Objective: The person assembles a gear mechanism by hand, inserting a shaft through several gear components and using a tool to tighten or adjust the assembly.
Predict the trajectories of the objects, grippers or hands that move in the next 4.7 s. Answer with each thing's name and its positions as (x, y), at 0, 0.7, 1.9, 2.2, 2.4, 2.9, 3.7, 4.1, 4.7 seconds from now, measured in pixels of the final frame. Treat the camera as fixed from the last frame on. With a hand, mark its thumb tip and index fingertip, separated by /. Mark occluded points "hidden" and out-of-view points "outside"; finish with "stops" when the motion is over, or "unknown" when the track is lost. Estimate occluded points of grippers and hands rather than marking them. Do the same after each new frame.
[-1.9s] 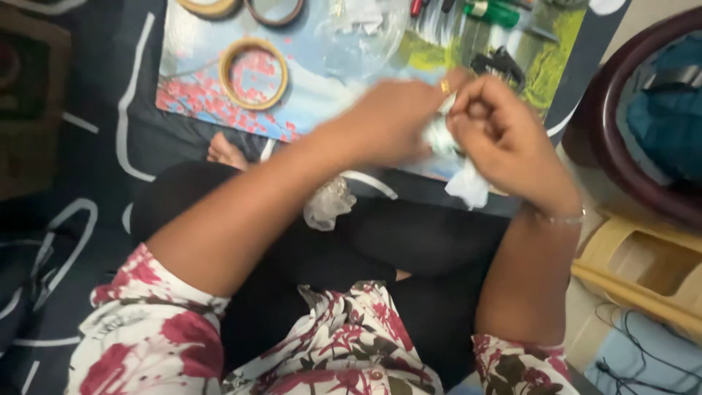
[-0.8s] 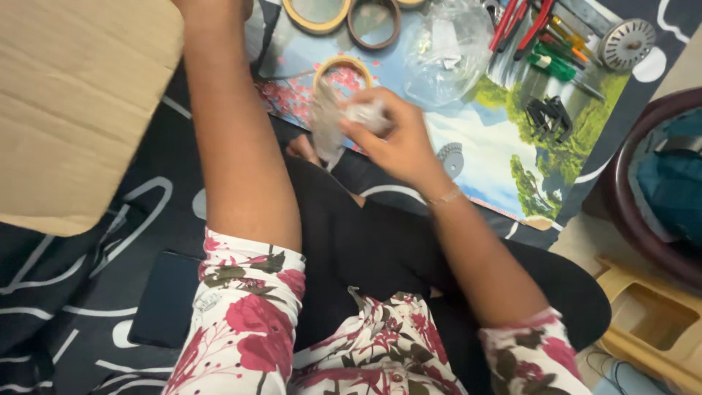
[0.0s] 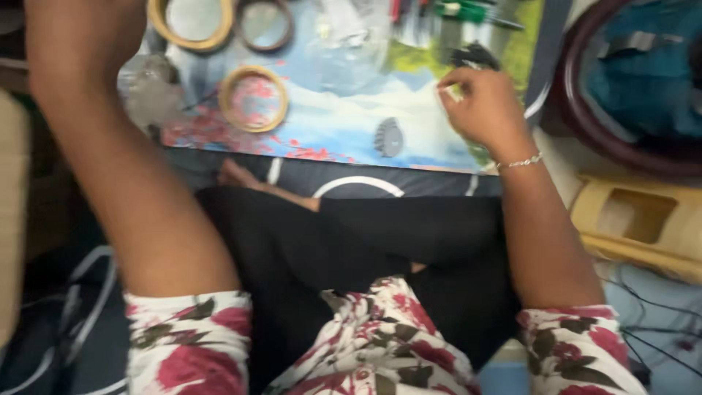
grey fan-shaped hex key holder: (388, 138) (388, 138) (388, 138) (388, 138) (388, 138) (388, 138) (390, 145) (399, 94) (403, 88)
large black hex key: hidden hidden hidden hidden hidden hidden hidden (424, 105) (458, 103)
long black hex key: hidden hidden (445, 81) (378, 81) (380, 87) (360, 74) stops
bunch of small black hex keys: (474, 58) (470, 68) (429, 121) stops
clear plastic bag with label: (349, 35) (349, 35) (348, 58) (369, 61) (360, 63) (358, 72) (342, 80) stops
right hand: (440, 94)/(439, 83) (479, 80)/(480, 53) (464, 94)/(463, 80) (378, 100)/(376, 91) (379, 104)/(375, 99) (416, 75)/(416, 58) (438, 113)/(439, 104) (440, 120)/(441, 102) (477, 113)/(478, 94)

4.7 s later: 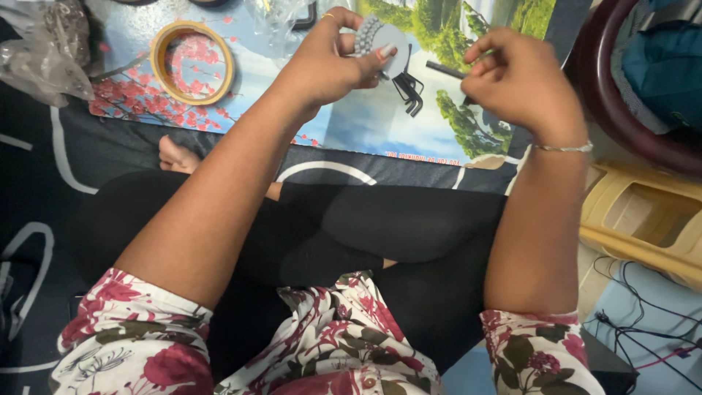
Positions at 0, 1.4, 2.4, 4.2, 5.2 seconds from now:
grey fan-shaped hex key holder: (383, 47) (398, 76) (377, 45) outside (379, 39)
large black hex key: (450, 72) (441, 42) (425, 30) hidden (426, 27)
left hand: (386, 57)/(369, 27) (396, 89)/(402, 57) (391, 27)/(395, 16) outside (398, 15)/(396, 15)
right hand: (471, 85)/(474, 63) (467, 38)/(455, 35) (433, 37)/(436, 23) outside (451, 30)/(443, 19)

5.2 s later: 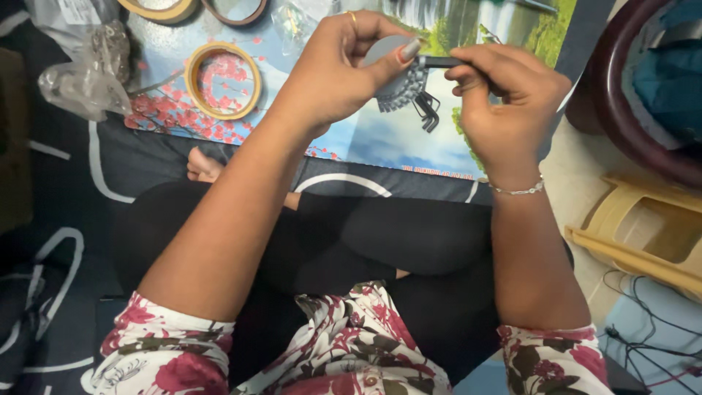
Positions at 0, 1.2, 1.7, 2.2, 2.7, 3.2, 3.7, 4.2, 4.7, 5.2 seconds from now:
grey fan-shaped hex key holder: (396, 72) (359, 27) outside outside (355, 41) (363, 49) (370, 49) (371, 49) (362, 43) (356, 33)
red hammer: outside outside outside (545, 30) (630, 63) (527, 73) (555, 67) (469, 75) (572, 65) (539, 63)
large black hex key: (442, 61) outside outside outside (414, 10) (422, 33) (423, 29) (413, 43) (409, 23) (400, 16)
left hand: (415, 49)/(413, 47) outside outside outside (375, 7)/outside (387, 29)/(385, 21) (360, 1)/(385, 13) (365, 4)/(380, 16) outside/(372, 6) outside

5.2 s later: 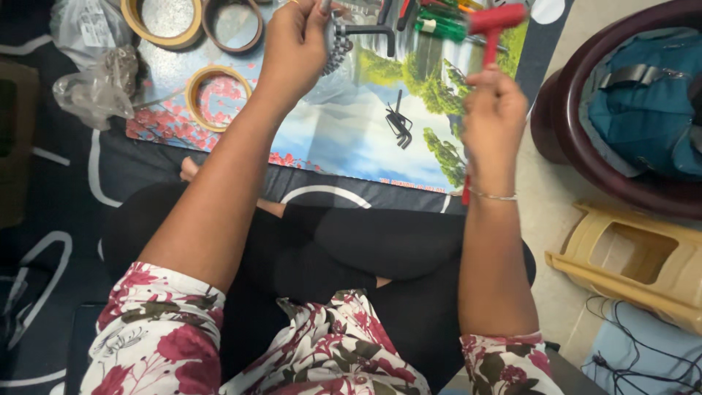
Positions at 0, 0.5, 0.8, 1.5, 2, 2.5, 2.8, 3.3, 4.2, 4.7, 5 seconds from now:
grey fan-shaped hex key holder: (335, 44) (340, 49) (341, 49) (343, 53) (333, 45) (336, 47) (353, 66) (350, 47) (346, 39) (350, 41) (349, 47)
red hammer: (488, 66) (424, 69) (466, 62) (432, 71) (448, 58) (496, 63) (467, 66) (451, 59) (529, 68) (514, 68) (418, 71)
large black hex key: (371, 30) (369, 35) (378, 33) (378, 40) (367, 24) (385, 32) (396, 57) (385, 30) (380, 31) (385, 32) (372, 42)
left hand: (326, 3)/(337, 14) (331, 7)/(344, 20) (330, 6)/(346, 17) (333, 12)/(348, 18) (317, 10)/(331, 16) (356, 29)/(353, 20) (362, 45)/(366, 37) (335, 15)/(337, 18) (333, 13)/(338, 13) (335, 15)/(336, 14) (338, 24)/(341, 21)
right hand: (480, 75)/(467, 79) (412, 88)/(403, 94) (464, 74)/(449, 77) (425, 84)/(414, 87) (438, 83)/(428, 83) (498, 68)/(478, 74) (462, 59)/(445, 83) (456, 83)/(445, 87) (531, 72)/(504, 79) (515, 69)/(490, 81) (431, 84)/(420, 88)

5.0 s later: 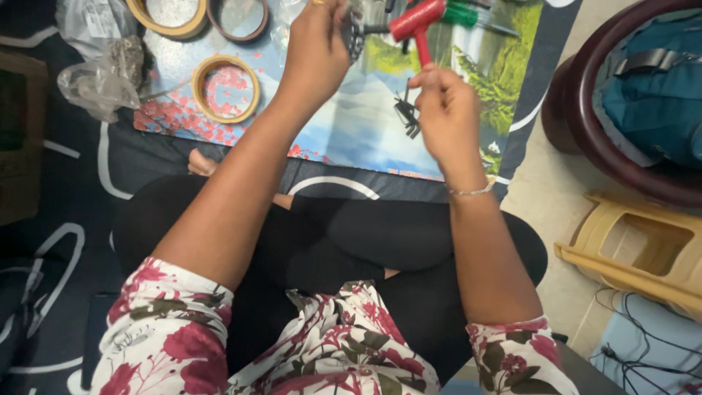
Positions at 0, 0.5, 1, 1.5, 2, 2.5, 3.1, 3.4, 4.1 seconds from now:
grey fan-shaped hex key holder: (353, 35) (346, 36) (343, 38) (343, 41) (358, 56) (376, 63) (376, 58) stops
red hammer: (426, 63) (489, 58) (461, 75) (453, 81) (460, 86) stops
large black hex key: (377, 30) (367, 9) (360, 10) (366, 13) (398, 42) (402, 63) (412, 49) (412, 49) (417, 45)
left hand: (341, 11)/(344, 7) outside/(346, 11) outside/(339, 2) (326, 3)/(339, 12) (352, 15)/(366, 23) (369, 47)/(376, 40) (371, 22)/(382, 25) (374, 25)/(384, 28) (371, 23)/(381, 33)
right hand: (439, 73)/(427, 77) (475, 56)/(482, 56) (453, 79)/(460, 73) (441, 87)/(449, 77) (450, 58)/(460, 45) (422, 61)/(417, 95) (470, 34)/(420, 59) (428, 60)/(418, 48) (463, 46)/(448, 45)

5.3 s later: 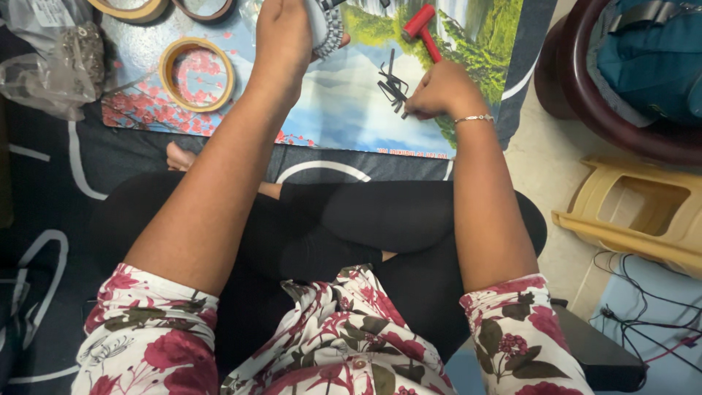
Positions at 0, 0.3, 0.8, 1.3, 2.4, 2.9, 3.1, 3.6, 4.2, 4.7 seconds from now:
grey fan-shaped hex key holder: (327, 29) (328, 30) (351, 33) (362, 35) (360, 42) (360, 36) (357, 29) (336, 10) (343, 14) (344, 15)
large black hex key: (342, 2) (349, 2) (382, 0) (397, 2) (397, 5) (384, 0) outside outside stops
medium black hex key: (399, 97) (416, 98) (446, 18) (411, 13) (396, 23) (400, 12) outside (403, 2) (406, 13) (405, 15)
left hand: outside outside outside outside/(368, 0) outside outside outside outside (376, 1)/outside (377, 4)/outside
right hand: (409, 107)/(418, 106) (431, 107)/(440, 109) (467, 25)/(472, 16) (442, 14)/(446, 2) (418, 25)/(419, 13) (491, 6)/(491, 1) (451, 64)/(470, 50) (446, 16)/(421, 28) (433, 26)/(417, 48) (432, 27)/(415, 47)

